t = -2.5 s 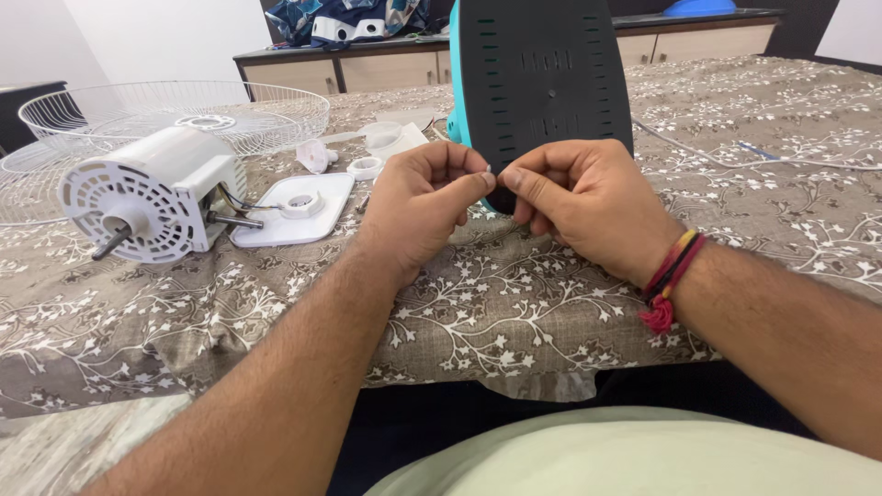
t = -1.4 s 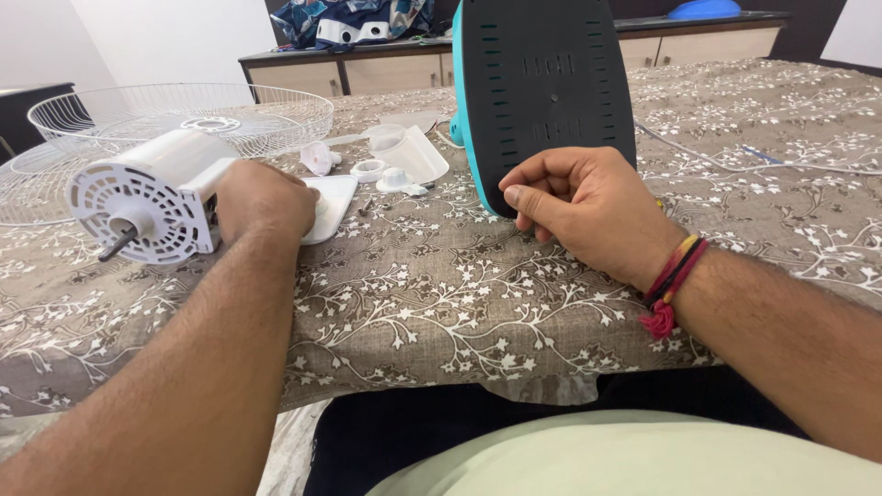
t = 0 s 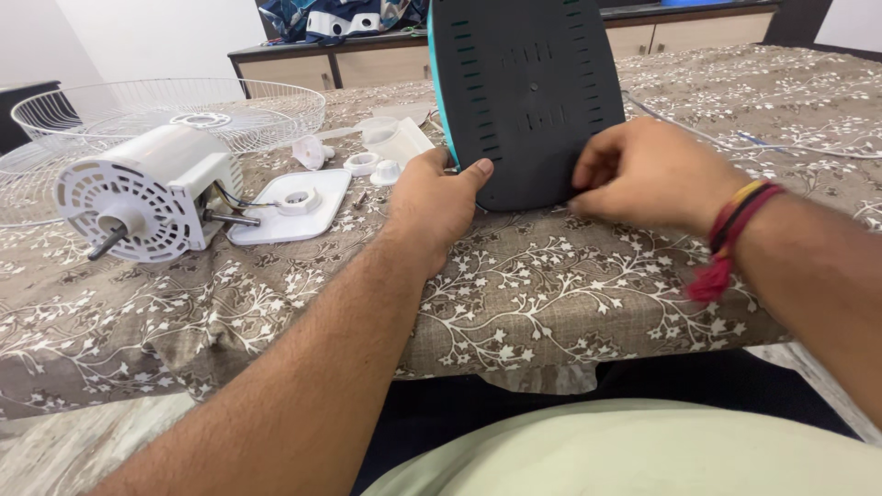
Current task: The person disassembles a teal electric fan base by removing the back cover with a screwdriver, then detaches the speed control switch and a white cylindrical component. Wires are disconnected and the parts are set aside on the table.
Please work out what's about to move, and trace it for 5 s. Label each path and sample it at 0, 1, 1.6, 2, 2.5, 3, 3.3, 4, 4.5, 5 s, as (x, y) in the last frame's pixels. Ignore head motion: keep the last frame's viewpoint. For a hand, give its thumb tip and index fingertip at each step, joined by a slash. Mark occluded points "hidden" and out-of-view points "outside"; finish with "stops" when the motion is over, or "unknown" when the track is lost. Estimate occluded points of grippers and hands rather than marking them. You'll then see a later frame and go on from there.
yellow screwdriver: (655, 186) (655, 186) (660, 180) (662, 178) (646, 109) (514, 167) (531, 159) (512, 169) (508, 187) (511, 179)
left hand: (486, 163)/(465, 162) (475, 158)/(450, 146) (478, 179)/(423, 97) (475, 176)/(439, 114) (473, 180)/(443, 133) (439, 143)/(465, 143) (443, 143)/(465, 143) (442, 138)/(463, 148) (443, 147)/(465, 145) (451, 144)/(450, 117)
right hand: (572, 209)/(590, 192) (616, 142)/(615, 129) (594, 147)/(605, 122) (687, 187)/(661, 166) (659, 121)/(647, 112) (525, 172)/(535, 174) (533, 170)/(525, 169) (519, 175)/(523, 177) (500, 191)/(508, 185) (512, 186)/(516, 177)

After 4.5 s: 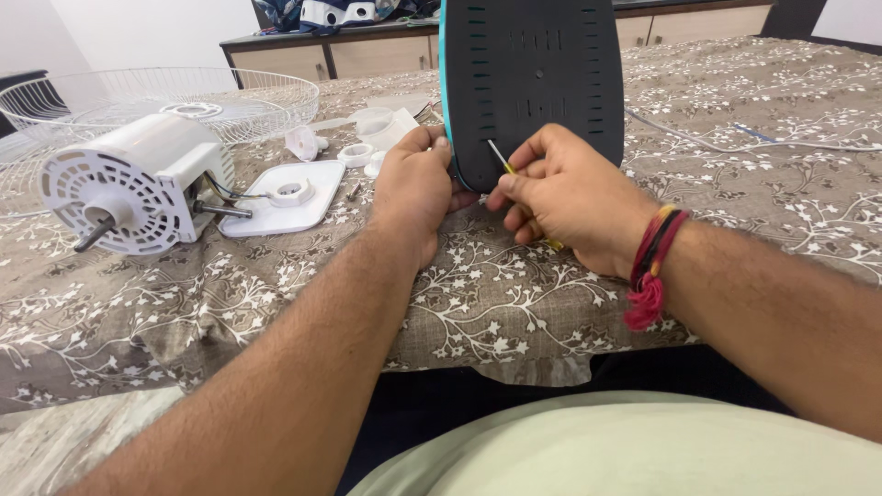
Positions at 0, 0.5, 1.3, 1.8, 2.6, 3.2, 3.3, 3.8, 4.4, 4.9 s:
teal fan base: (444, 83) (443, 83) (444, 74) (446, 71) (449, 73) (451, 79) (450, 80) (452, 77) (445, 58) (437, 67)
black vented back cover: (539, 74) (538, 71) (538, 75) (541, 71) (538, 88) (547, 94) (546, 95) (545, 75) (540, 73) (538, 73)
yellow screwdriver: (511, 174) (515, 164) (534, 178) (535, 162) (554, 49) (523, 39) (524, 38) (572, 49) (663, 99) (669, 67)
left hand: (443, 134)/(465, 132) (451, 131)/(450, 103) (455, 159)/(438, 82) (464, 171)/(440, 82) (468, 171)/(440, 85) (477, 181)/(443, 88) (476, 185)/(442, 93) (487, 159)/(439, 94) (489, 73)/(423, 2) (503, 128)/(422, 26)
right hand: (502, 179)/(510, 173) (515, 173)/(519, 165) (534, 185)/(534, 177) (552, 156)/(542, 156) (534, 72)/(541, 29) (503, 37)/(505, 20) (504, 36)/(507, 27) (569, 16)/(569, 28) (613, 98)/(630, 95) (655, 22)/(643, 46)

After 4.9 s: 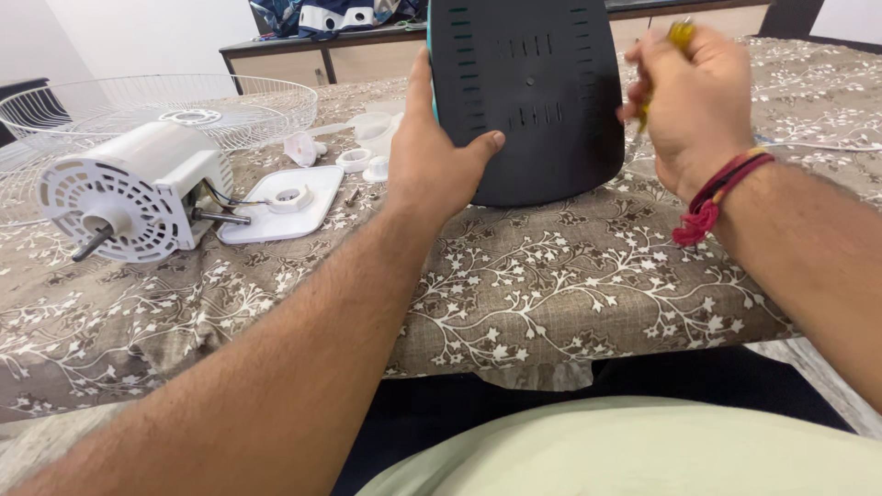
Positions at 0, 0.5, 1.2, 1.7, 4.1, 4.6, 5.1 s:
teal fan base: (431, 76) (435, 79) (436, 84) (436, 79) (484, 155) outside outside
black vented back cover: (531, 81) (533, 78) (534, 77) (531, 76) (571, 42) (566, 104) (566, 94)
yellow screwdriver: (659, 76) (591, 84) (591, 100) (603, 55) hidden (724, 66) (715, 87)
left hand: (497, 135)/(416, 36) (430, 115)/(450, 102) (434, 113)/(468, 121) (431, 103)/(471, 121) (413, 70)/(425, 74) (477, 102)/(471, 81) (484, 108)/(456, 101)
right hand: (645, 32)/(633, 55) (584, 60)/(587, 67) (575, 95)/(576, 97) (617, 58)/(607, 67) outside (663, 86)/(678, 99) (665, 97)/(667, 110)

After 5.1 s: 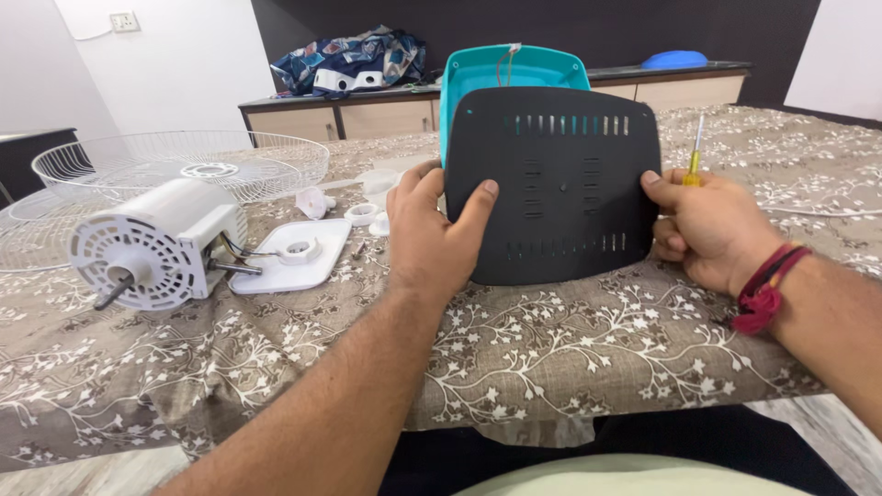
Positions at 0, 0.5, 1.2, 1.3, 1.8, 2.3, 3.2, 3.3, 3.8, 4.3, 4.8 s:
teal fan base: (510, 70) (510, 70) (480, 95) (480, 98) (476, 158) (486, 162) (494, 158) (497, 158) (509, 158) (498, 158) (510, 155)
black vented back cover: (560, 186) (552, 185) (558, 187) (557, 191) (633, 202) (723, 178) (645, 204) stops
yellow screwdriver: (693, 172) (693, 167) (695, 178) (690, 179) (786, 157) (835, 226) (706, 150) (713, 138) (571, 214) (589, 208) (524, 227)
left hand: (488, 189)/(463, 179) (497, 196)/(477, 174) (444, 187)/(416, 165) (451, 185)/(428, 176) (432, 171)/(437, 188) (472, 219)/(432, 187) (461, 218)/(422, 151) (462, 217)/(426, 155) (479, 216)/(454, 192) (478, 236)/(459, 203) (480, 222)/(476, 211)
right hand: (650, 179)/(652, 190) (658, 169)/(657, 187) (658, 178)/(658, 195) (654, 178)/(658, 193) (743, 154)/(740, 164) (837, 173)/(805, 178) (677, 172)/(671, 170) (667, 151)/(661, 151) (572, 227)/(560, 219) (578, 218)/(567, 207) (527, 234)/(524, 231)

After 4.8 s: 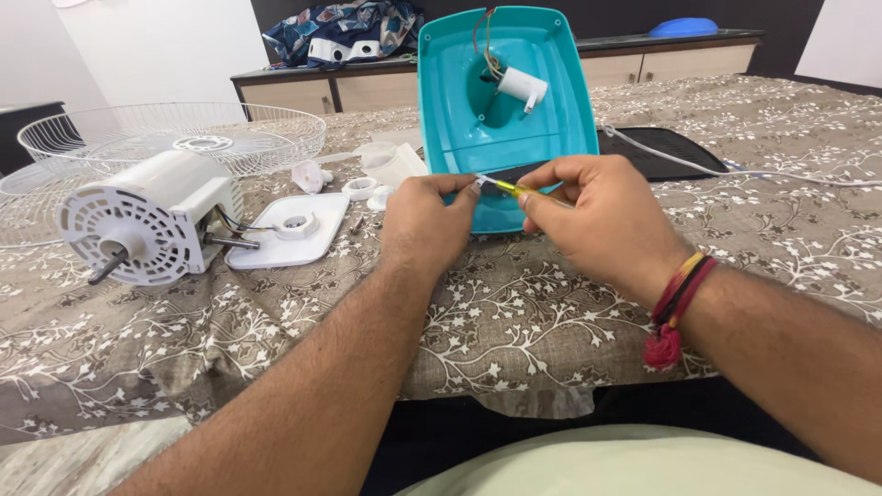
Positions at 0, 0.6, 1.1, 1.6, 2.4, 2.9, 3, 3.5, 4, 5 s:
teal fan base: (507, 118) (507, 121) (507, 120) (508, 121) (509, 120) (498, 113) (497, 112) (491, 109) (487, 106) (472, 107)
yellow screwdriver: (521, 193) (536, 174) (533, 180) (533, 175) (536, 172) (525, 154) (529, 144) (512, 154) (526, 148) (513, 138)
right hand: (524, 200)/(521, 197) (516, 177)/(521, 180) (507, 187)/(514, 182) (511, 177)/(520, 176) (507, 164)/(526, 179) (502, 163)/(521, 135) (504, 156)/(518, 136) (509, 130)/(513, 151) (504, 164)/(508, 156) (487, 158)/(501, 138)

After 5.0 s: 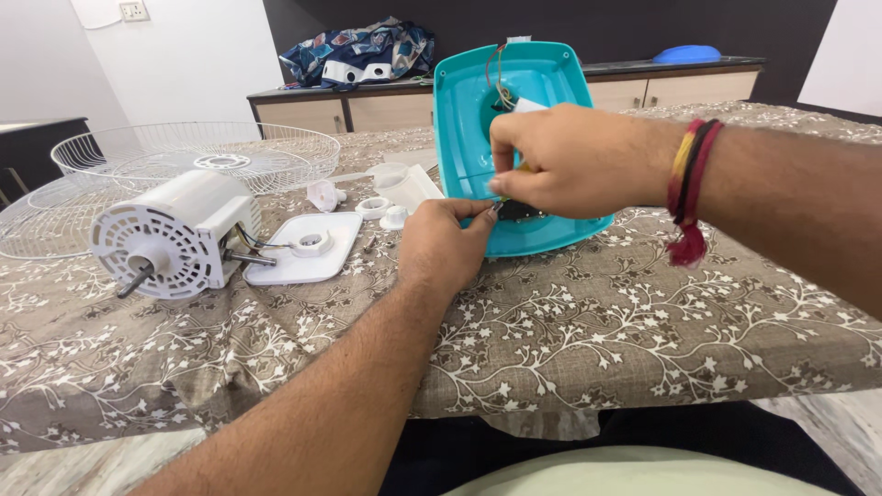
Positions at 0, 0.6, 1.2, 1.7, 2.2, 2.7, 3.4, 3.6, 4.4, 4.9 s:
yellow screwdriver: (524, 169) (529, 176) (531, 169) (532, 166) (535, 169) (538, 177) (531, 153) (519, 170) (535, 158) (521, 157)
right hand: (498, 187)/(511, 168) (524, 200)/(523, 189) (526, 191)/(527, 178) (523, 185)/(528, 168) (493, 188)/(519, 187) (527, 198)/(515, 203) (497, 170)/(524, 174) (492, 145)/(517, 150) (514, 180)/(499, 174) (518, 182)/(519, 173)

